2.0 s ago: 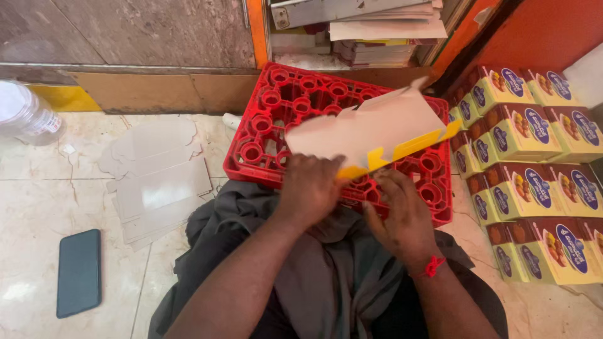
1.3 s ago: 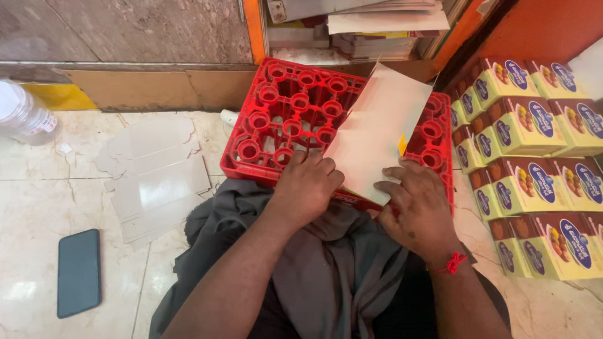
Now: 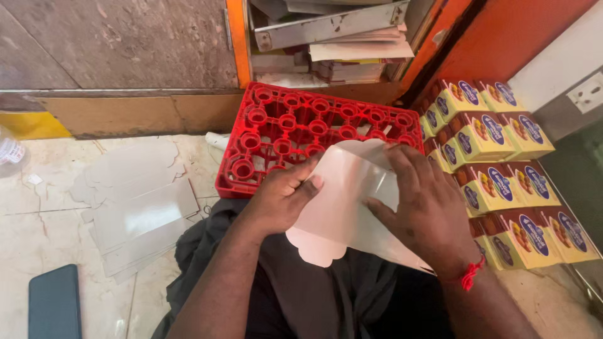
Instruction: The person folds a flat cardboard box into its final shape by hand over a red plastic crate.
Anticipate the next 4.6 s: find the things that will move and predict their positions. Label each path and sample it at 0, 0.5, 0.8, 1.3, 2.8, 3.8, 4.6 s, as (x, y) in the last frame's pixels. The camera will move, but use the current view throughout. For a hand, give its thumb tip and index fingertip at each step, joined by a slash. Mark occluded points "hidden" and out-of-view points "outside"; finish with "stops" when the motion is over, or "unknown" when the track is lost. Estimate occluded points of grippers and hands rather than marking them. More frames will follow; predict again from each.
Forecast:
yellow and red cardboard box: (356, 202) (341, 171) (342, 165) (378, 164) (445, 152) (382, 140) (392, 127)
left hand: (322, 180)/(328, 155) (319, 166)/(308, 149) (329, 168)/(321, 148) (409, 177)/(408, 146) (396, 192)/(400, 174) (388, 176)/(374, 165) (326, 129)/(309, 111)
right hand: (370, 201)/(395, 150) (379, 133)/(418, 93) (361, 172)/(374, 128) (387, 158)/(398, 144) (482, 138)/(484, 130) (435, 167)/(435, 152) (451, 144)/(440, 140)

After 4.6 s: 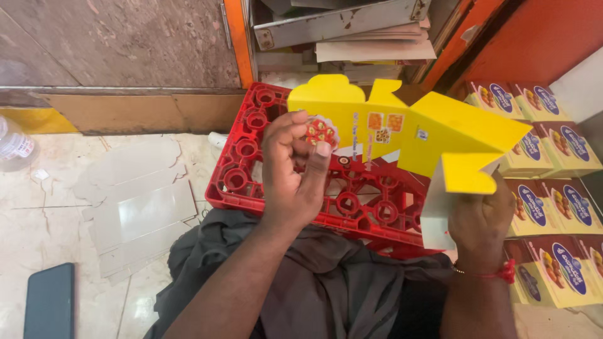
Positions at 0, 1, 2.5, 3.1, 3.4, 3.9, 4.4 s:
yellow and red cardboard box: (405, 146) (402, 149) (358, 165) (361, 148) (374, 150) (380, 186) (402, 196)
left hand: (325, 148)/(307, 126) (293, 136)/(278, 109) (322, 143)/(306, 119) (361, 179)/(371, 152) (367, 188)/(378, 168) (373, 232)/(375, 221) (393, 273)/(390, 269)
right hand: (476, 168)/(462, 159) (504, 175)/(480, 155) (418, 189)/(399, 167) (419, 189)/(423, 181) (419, 195)/(427, 186) (409, 197)/(402, 195) (415, 186)/(432, 174)

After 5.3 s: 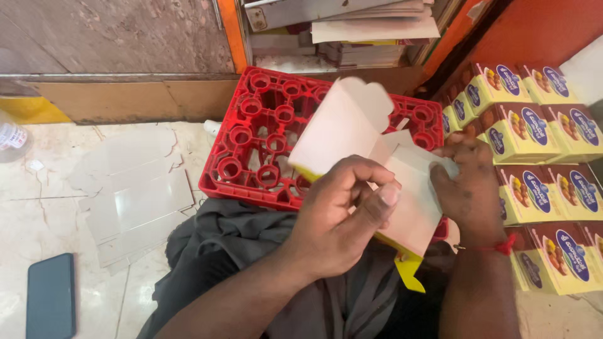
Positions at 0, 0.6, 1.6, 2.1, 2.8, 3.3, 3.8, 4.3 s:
yellow and red cardboard box: (382, 169) (349, 220) (337, 226) (377, 112) (401, 126) (416, 128) (413, 126) (411, 123)
left hand: (395, 195)/(389, 184) (349, 176)/(343, 168) (350, 185)/(352, 184) (383, 202)/(383, 177) (358, 199)/(373, 172) (354, 182)/(350, 176) (354, 192)/(357, 176) (353, 201)/(362, 168)
right hand: (435, 166)/(443, 156) (402, 187)/(406, 170) (384, 190)/(379, 183) (430, 158)/(427, 148) (395, 177)/(392, 165) (427, 164)/(416, 157) (389, 179)/(402, 161) (380, 186)/(401, 164)

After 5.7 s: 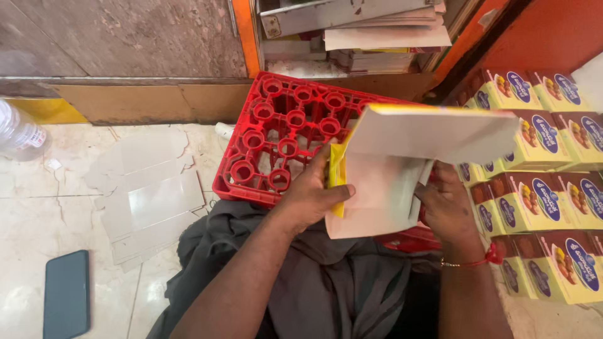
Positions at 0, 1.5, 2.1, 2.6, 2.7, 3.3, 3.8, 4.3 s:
yellow and red cardboard box: (396, 165) (345, 131) (362, 132) (375, 142) (377, 144) (349, 144) (376, 146) (379, 140)
left hand: (351, 188)/(331, 142) (332, 156)/(305, 134) (346, 168)/(319, 135) (351, 180)/(332, 139) (351, 183)/(335, 140) (343, 165)/(325, 153) (371, 205)/(348, 144) (360, 188)/(364, 159)
right hand: (417, 186)/(419, 152) (361, 211)/(371, 184) (363, 192)/(373, 192) (364, 192)/(371, 188) (363, 194)/(370, 187) (376, 188)/(416, 153) (381, 177)/(416, 152) (376, 185)/(414, 153)

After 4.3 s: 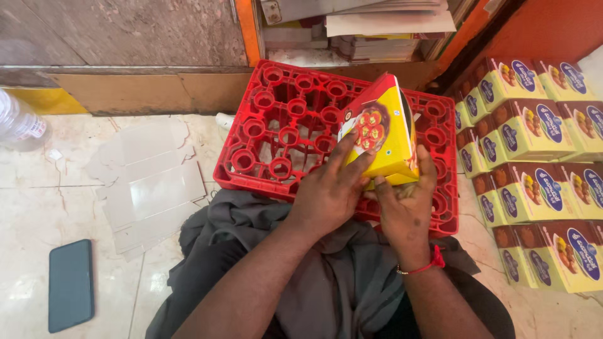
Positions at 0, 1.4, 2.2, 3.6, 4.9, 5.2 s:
yellow and red cardboard box: (384, 132) (399, 161) (398, 156) (394, 157) (397, 155) (365, 170)
left hand: (365, 180)/(370, 151) (371, 178)/(372, 156) (375, 188)/(386, 165) (365, 175)/(355, 167) (379, 195)/(372, 177) (359, 168)/(330, 128)
right hand: (380, 178)/(420, 146) (391, 182)/(415, 141) (402, 175)/(415, 136) (408, 179)/(416, 136) (376, 210)/(430, 145) (353, 219)/(389, 170)

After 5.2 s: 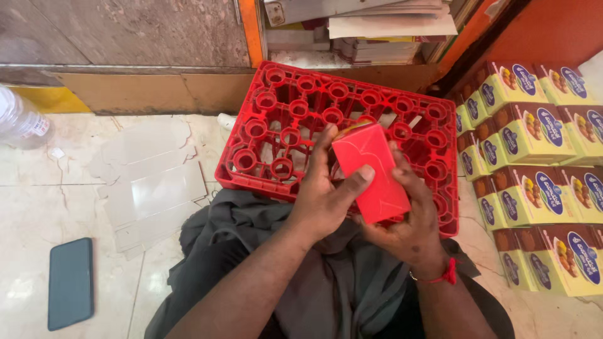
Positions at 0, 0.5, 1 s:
left hand: (363, 169)/(334, 130) (359, 174)/(337, 125) (375, 188)/(339, 120)
right hand: (356, 221)/(393, 172) (363, 216)/(392, 170) (366, 218)/(404, 159)

